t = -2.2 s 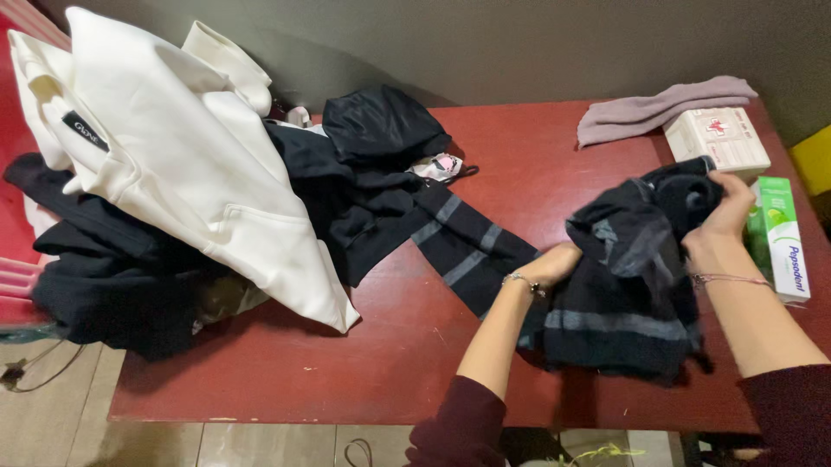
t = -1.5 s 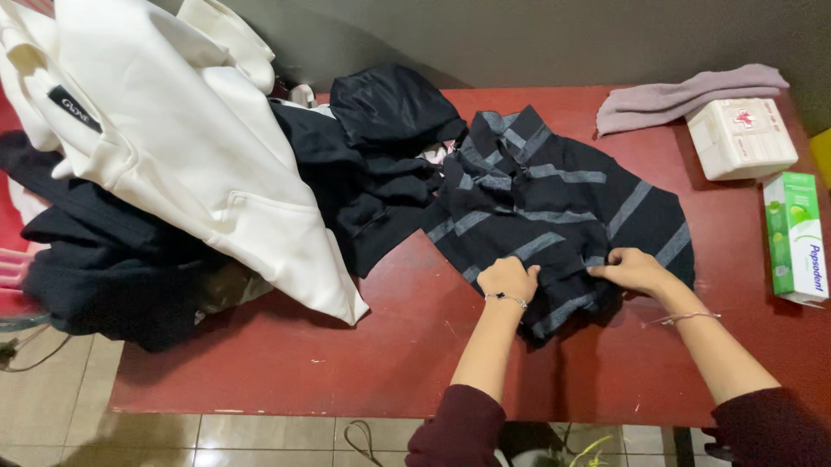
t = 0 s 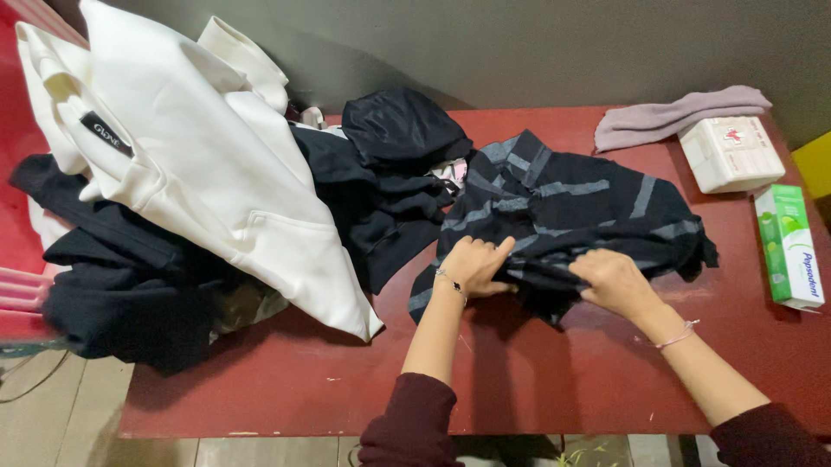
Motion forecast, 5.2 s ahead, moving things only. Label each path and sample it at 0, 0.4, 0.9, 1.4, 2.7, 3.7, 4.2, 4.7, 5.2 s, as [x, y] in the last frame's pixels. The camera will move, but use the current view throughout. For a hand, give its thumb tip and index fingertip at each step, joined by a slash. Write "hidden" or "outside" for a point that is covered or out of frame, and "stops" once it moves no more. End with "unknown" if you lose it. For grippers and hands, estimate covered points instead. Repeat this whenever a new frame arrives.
black polo shirt with grey stripes: [565, 227] [559, 236] [543, 276] [541, 274] [555, 296] [579, 355] [569, 319] [532, 273] [516, 259]
left hand: [498, 275]/[499, 248] [493, 270]/[491, 253] [484, 329]/[482, 258] [472, 315]/[472, 294] [481, 335]/[481, 304] [491, 361]/[466, 336] [453, 259]/[450, 247] [458, 227]/[449, 188] [476, 259]/[446, 229]
right hand: [580, 286]/[577, 273] [587, 294]/[597, 272] [606, 301]/[606, 279] [594, 308]/[587, 284] [637, 318]/[628, 291] [684, 344]/[666, 307] [686, 262]/[696, 253] [625, 234]/[638, 211] [605, 246]/[620, 238]

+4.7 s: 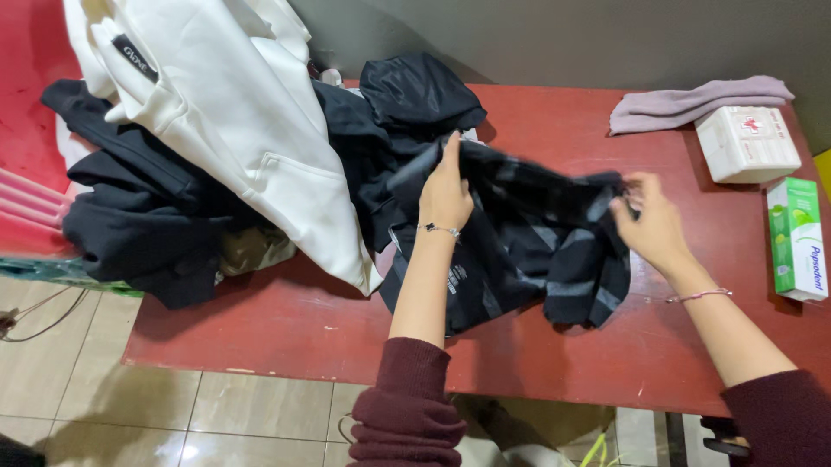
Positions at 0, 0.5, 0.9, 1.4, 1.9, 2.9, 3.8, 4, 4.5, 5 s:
black polo shirt with grey stripes: [526, 233] [514, 226] [523, 222] [518, 234] [518, 236] [541, 171] [540, 203] [542, 204] [538, 230] [531, 217]
left hand: [459, 183]/[454, 144] [475, 218]/[449, 187] [451, 239]/[445, 209] [433, 225]/[438, 202] [446, 224]/[453, 177] [456, 147]/[428, 105] [455, 238]/[444, 203] [472, 269]/[460, 237] [456, 230]/[451, 230] [498, 281]/[492, 256]
right hand: [620, 203]/[635, 181] [603, 223]/[619, 218] [681, 208]/[690, 201] [639, 259]/[650, 235] [636, 252]/[637, 226] [642, 161]/[664, 125] [634, 262]/[644, 238] [627, 273]/[631, 254] [657, 260]/[659, 255] [595, 278]/[602, 252]

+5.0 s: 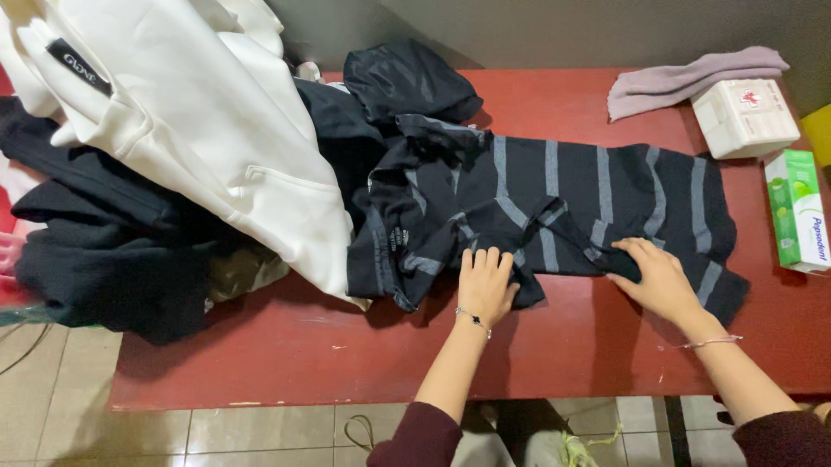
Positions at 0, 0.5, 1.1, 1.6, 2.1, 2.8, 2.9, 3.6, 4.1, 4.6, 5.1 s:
black polo shirt with grey stripes: [545, 214] [557, 223] [579, 287] [573, 280] [565, 283] [571, 273] [573, 273] [565, 256] [557, 235] [552, 225] [563, 226]
left hand: [516, 286]/[508, 261] [512, 267]/[503, 263] [492, 377]/[481, 376] [435, 337]/[422, 334] [381, 378]/[347, 365] [437, 345]/[413, 315] [433, 331]/[413, 305] [475, 223]/[464, 193] [471, 200]/[448, 165] [466, 186]/[445, 153] [518, 235]/[497, 205]
right hand: [616, 273]/[621, 246] [675, 291]/[673, 269] [760, 405]/[751, 393] [823, 360]/[814, 340] [762, 388]/[752, 370] [689, 331]/[704, 302] [689, 321]/[699, 296] [632, 237]/[654, 203] [627, 207]/[644, 172] [623, 190]/[642, 159] [572, 252]/[576, 219]

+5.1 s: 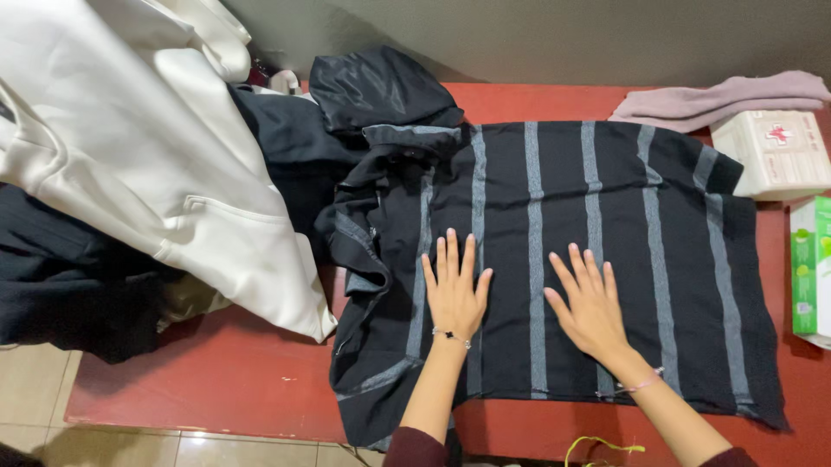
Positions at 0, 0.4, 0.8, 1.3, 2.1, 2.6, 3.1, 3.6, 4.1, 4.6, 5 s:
black polo shirt with grey stripes: [541, 262] [550, 260] [548, 275] stops
left hand: [488, 270]/[467, 237] [420, 300]/[394, 269] [380, 308]/[353, 277] [449, 355]/[423, 317] stops
right hand: [549, 293]/[556, 256] [681, 334]/[706, 302] [695, 372]/[721, 340] [508, 352]/[517, 314] [570, 355]/[596, 322] [642, 375]/[665, 339] [515, 353]/[536, 314] [641, 365]/[667, 332] [645, 364]/[673, 332] [650, 363]/[680, 333] [475, 355]/[479, 314]

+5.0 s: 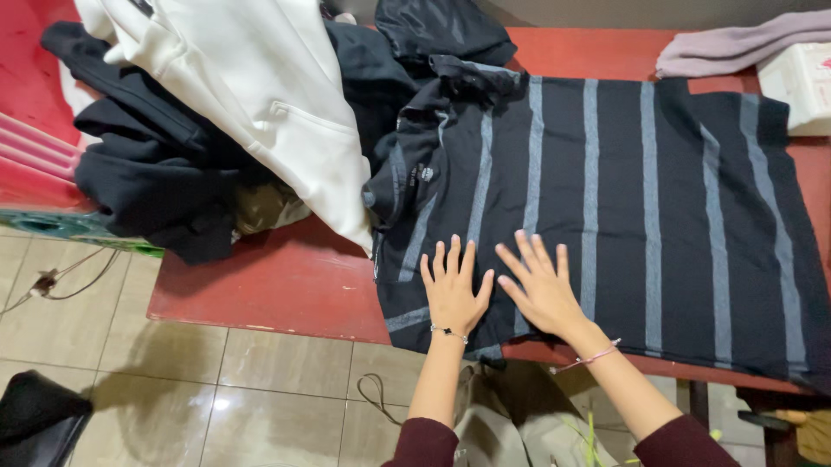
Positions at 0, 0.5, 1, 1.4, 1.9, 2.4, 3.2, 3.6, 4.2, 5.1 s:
left hand: [488, 272]/[469, 243] [465, 202]/[453, 184] [448, 182]/[421, 152] [449, 182]/[422, 149] [483, 132]/[488, 102] [476, 73]/[479, 55] [540, 168]/[530, 139] [552, 179]/[536, 150] [538, 195]/[528, 167] [533, 250]/[526, 219]
right hand: [514, 279]/[520, 243] [674, 219]/[693, 191] [639, 197]/[646, 167] [684, 191]/[704, 163] [713, 144]/[726, 117] [714, 141]/[728, 127] [651, 173]/[665, 142] [611, 182]/[625, 153] [699, 202]/[721, 176] [583, 256]/[592, 226]

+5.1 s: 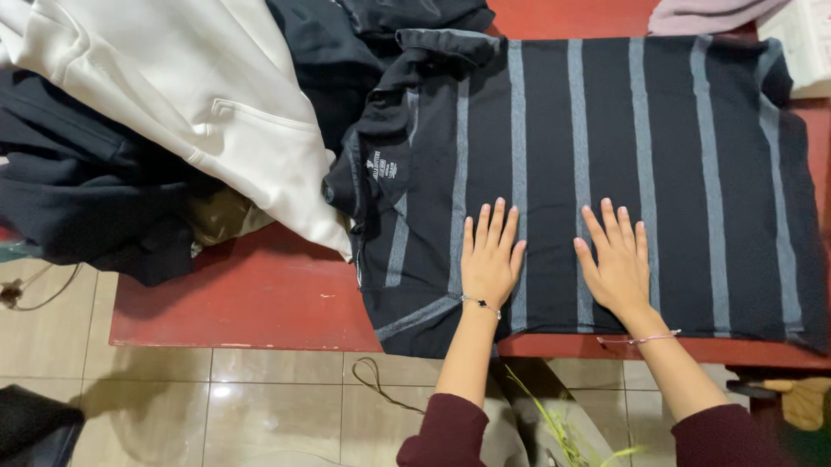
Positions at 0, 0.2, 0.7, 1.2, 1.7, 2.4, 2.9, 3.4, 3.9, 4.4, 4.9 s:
left hand: [523, 241]/[514, 207] [513, 247]/[504, 214] [472, 263]/[454, 229] [472, 268]/[452, 233] [471, 267]/[452, 233] [477, 234]/[458, 211] [509, 207]/[492, 177] [451, 234]/[434, 201] [519, 255]/[513, 219] [434, 315]/[433, 272] [422, 342]/[431, 318]
right hand: [578, 243]/[587, 208] [592, 257]/[602, 222] [683, 282]/[708, 252] [519, 279]/[531, 241] [642, 254]/[660, 216] [585, 239]/[592, 198] [560, 220]/[566, 179] [662, 248]/[681, 214] [538, 265]/[542, 227] [707, 294]/[727, 258] [765, 334]/[767, 317]

